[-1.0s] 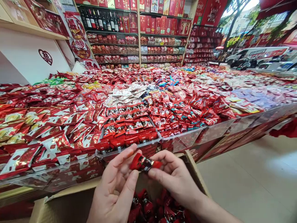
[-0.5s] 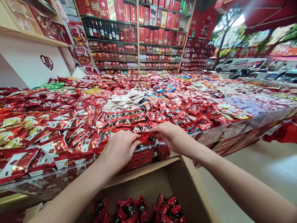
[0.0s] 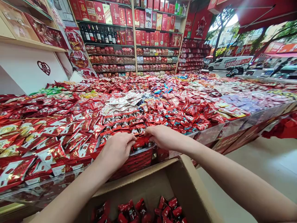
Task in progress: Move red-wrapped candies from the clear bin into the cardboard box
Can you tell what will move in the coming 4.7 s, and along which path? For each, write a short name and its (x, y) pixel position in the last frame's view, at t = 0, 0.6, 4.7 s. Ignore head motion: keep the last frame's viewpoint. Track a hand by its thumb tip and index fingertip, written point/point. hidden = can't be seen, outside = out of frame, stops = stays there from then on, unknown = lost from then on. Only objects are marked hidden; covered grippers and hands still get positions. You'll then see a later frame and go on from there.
right hand: (152, 137)/(146, 139) (152, 139)/(147, 141) (118, 133)/(117, 135)

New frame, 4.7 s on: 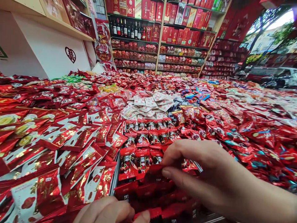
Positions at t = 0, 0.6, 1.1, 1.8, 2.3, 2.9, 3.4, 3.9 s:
red and black wrapped candy: hidden (168, 176) (159, 153) (151, 150) (168, 149) (139, 139) (133, 127) (171, 117)
right hand: (167, 173)/(165, 179) (179, 171)/(175, 170) (162, 147)/(162, 146) (157, 143)/(157, 142) (175, 143)/(173, 142) (145, 136)/(146, 130) (241, 212)/(230, 212) outside

